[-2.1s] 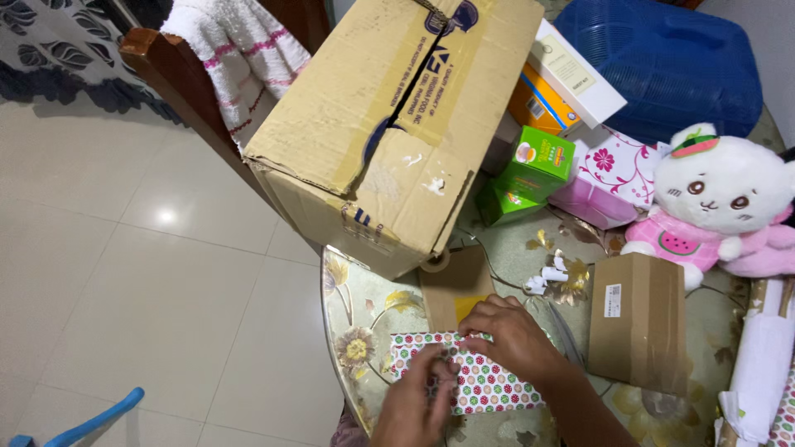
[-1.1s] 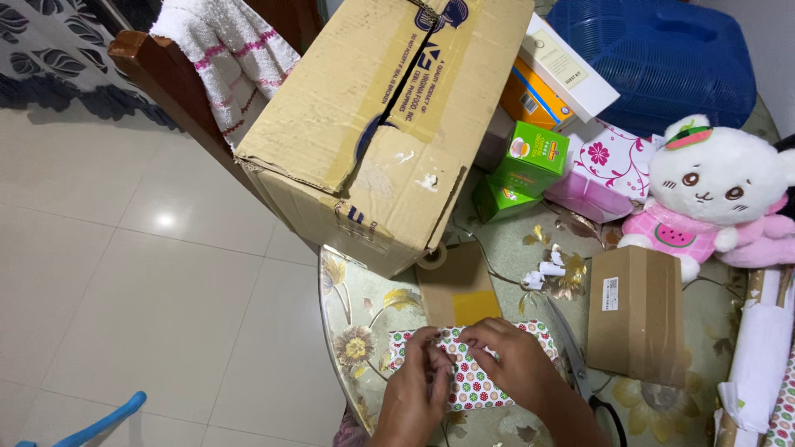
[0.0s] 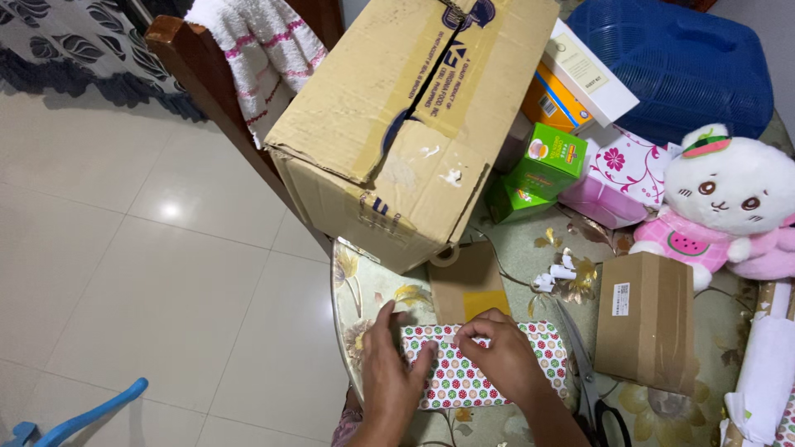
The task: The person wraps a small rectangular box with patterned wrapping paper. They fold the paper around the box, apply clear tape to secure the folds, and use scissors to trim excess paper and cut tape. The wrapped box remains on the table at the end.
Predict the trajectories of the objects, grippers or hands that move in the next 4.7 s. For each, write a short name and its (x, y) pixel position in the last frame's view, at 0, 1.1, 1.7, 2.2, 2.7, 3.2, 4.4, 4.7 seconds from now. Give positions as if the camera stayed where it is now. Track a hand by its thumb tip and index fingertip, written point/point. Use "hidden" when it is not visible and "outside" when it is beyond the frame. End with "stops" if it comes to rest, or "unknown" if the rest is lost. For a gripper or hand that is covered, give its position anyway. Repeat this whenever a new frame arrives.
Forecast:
small strip of clear tape: hidden (378, 297) (376, 299) (376, 299) (467, 339) (483, 322) (470, 330) (472, 332)
left hand: (431, 345)/(387, 301) (413, 339)/(380, 298) (412, 340)/(376, 298) (413, 342)/(377, 300) (448, 360)/(459, 339) (441, 363)/(438, 331) (456, 374)/(455, 337) (447, 376)/(452, 335)
right hand: (459, 344)/(462, 342) (439, 345)/(445, 337) (427, 339)/(461, 296) (463, 337)/(477, 305) (480, 343)/(473, 331) (484, 334)/(481, 333) (489, 348)/(476, 336) (490, 355)/(476, 338)

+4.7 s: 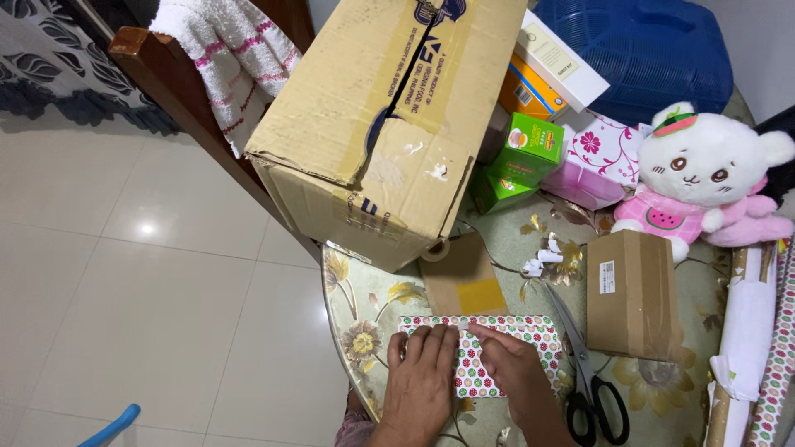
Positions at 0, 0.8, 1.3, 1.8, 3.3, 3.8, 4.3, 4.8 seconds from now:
small box in polka-dot wrapping paper: (477, 356) (477, 356) (485, 357) (501, 362) (514, 337) (510, 329) (499, 335) (519, 348)
left hand: (446, 368)/(448, 328) (456, 361)/(453, 322) (470, 348)/(458, 323) (499, 362)/(486, 307) (487, 286)/(471, 278) (492, 284)/(477, 267) (497, 304)/(470, 264) (518, 344)/(500, 291)
right hand: (487, 344)/(472, 329) (492, 356)/(482, 317) (547, 367)/(573, 336) (532, 379)/(563, 357) (545, 363)/(553, 326) (533, 410)/(535, 376) (514, 401)/(521, 358) (551, 340)/(555, 306)

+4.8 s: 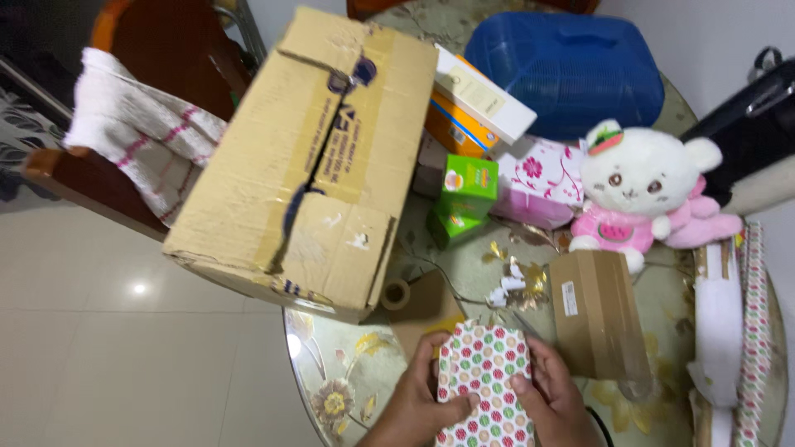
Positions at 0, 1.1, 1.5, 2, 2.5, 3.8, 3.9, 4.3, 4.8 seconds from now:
small box in polka-dot wrapping paper: (484, 397) (481, 401) (481, 399) (492, 400) (490, 398) (479, 398) (476, 397) (486, 358) (496, 367)
left hand: (475, 401)/(456, 341) (477, 404)/(470, 344) (482, 406)/(472, 351) (492, 421)/(487, 351) (481, 412)/(468, 356) (453, 364)/(447, 344) (455, 362)/(447, 339) (445, 351)/(413, 333) (431, 390)/(434, 396)
right hand: (519, 380)/(521, 341) (480, 380)/(474, 340) (478, 381)/(476, 344) (500, 379)/(492, 330) (516, 355)/(502, 352) (514, 383)/(489, 353) (516, 399)/(491, 365) (526, 404)/(529, 382) (555, 341)/(545, 317)

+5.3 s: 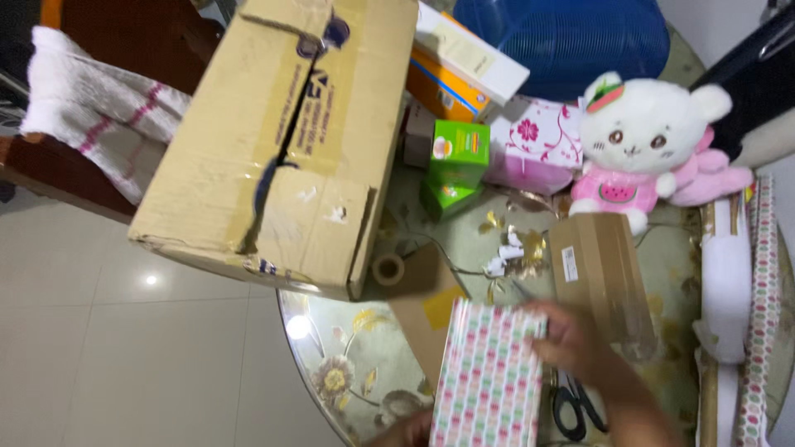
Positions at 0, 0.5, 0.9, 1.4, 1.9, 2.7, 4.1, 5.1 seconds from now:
small box in polka-dot wrapping paper: (491, 385) (492, 403) (475, 422) (462, 418) (465, 406) (483, 409) (482, 399) (466, 321)
left hand: (452, 418)/(452, 410) outside/(476, 428) outside/(423, 413) (442, 422)/(405, 378) (443, 406)/(432, 387) (448, 385)/(434, 393) (453, 382)/(449, 391) (425, 284)/(417, 268)
right hand: (527, 344)/(515, 317) (530, 371)/(515, 347) (517, 425)/(495, 385) (509, 418)/(527, 357) (504, 408)/(508, 385) (520, 391)/(523, 397) (519, 392)/(502, 394) (510, 268)/(513, 248)

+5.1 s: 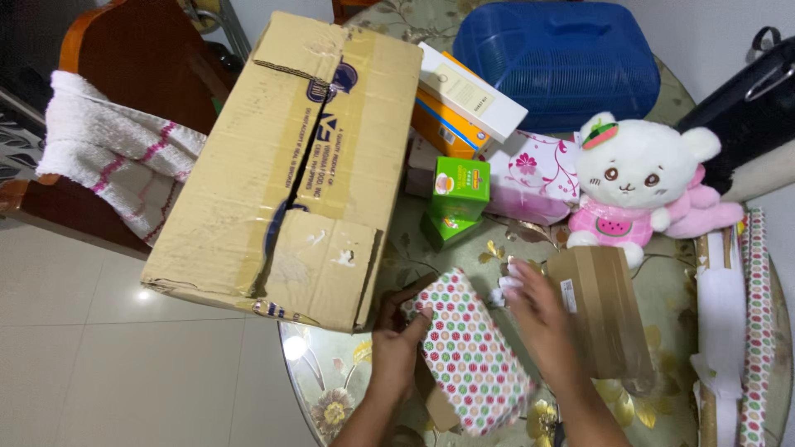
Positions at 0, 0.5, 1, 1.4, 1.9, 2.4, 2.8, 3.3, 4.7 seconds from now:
small box in polka-dot wrapping paper: (470, 351) (459, 343) (421, 406) (436, 397) (449, 386) stops
roll of clear tape: (386, 303) (386, 303) (386, 303) (386, 303) (386, 303) (386, 303) (386, 303) (386, 303) (478, 307)
left hand: (429, 312)/(421, 294) (410, 325)/(397, 308) (403, 368)/(401, 346) (424, 361)/(422, 337) (429, 349)/(419, 324) (430, 348)/(421, 325) (430, 347)/(412, 323) (415, 334)/(402, 342) (481, 316)/(475, 289)
right hand: (515, 297)/(518, 276) (517, 387)/(515, 378) (496, 382)/(497, 372) (452, 349)/(446, 328) (459, 341)/(455, 322) (454, 349)/(453, 315) (453, 347)/(456, 293) (453, 349)/(452, 325) (494, 299)/(496, 287)

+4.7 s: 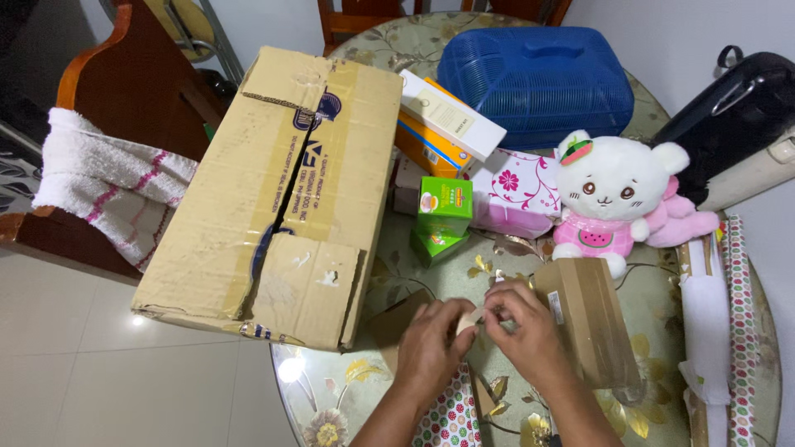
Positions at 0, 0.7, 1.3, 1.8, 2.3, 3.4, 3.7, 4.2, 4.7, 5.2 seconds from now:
black-handled scissors: (551, 437) (545, 386) (538, 378) (537, 358) (537, 350) (539, 355) (538, 352) (536, 352) (535, 353) (580, 357)
roll of clear tape: (468, 323) (445, 318) (440, 320) (441, 320) (444, 323) (445, 323) (448, 322) (446, 319) hidden hidden
left hand: (473, 331)/(466, 304) (449, 308)/(449, 304) (444, 298)/(447, 299) (446, 298)/(450, 301) (450, 299)/(453, 304) (447, 315)/(443, 282) (442, 313)/(440, 279) (455, 309)/(455, 266) (454, 311)/(464, 260) (477, 282)/(488, 242)
right hand: (485, 314)/(487, 302) (550, 437)/(574, 400) (546, 430)/(561, 389) (570, 404)/(573, 372) (568, 385)/(562, 359) (566, 411)/(576, 363) (570, 395)/(570, 355) (576, 396)/(570, 364) (569, 393)/(570, 357) (602, 413)/(604, 383)

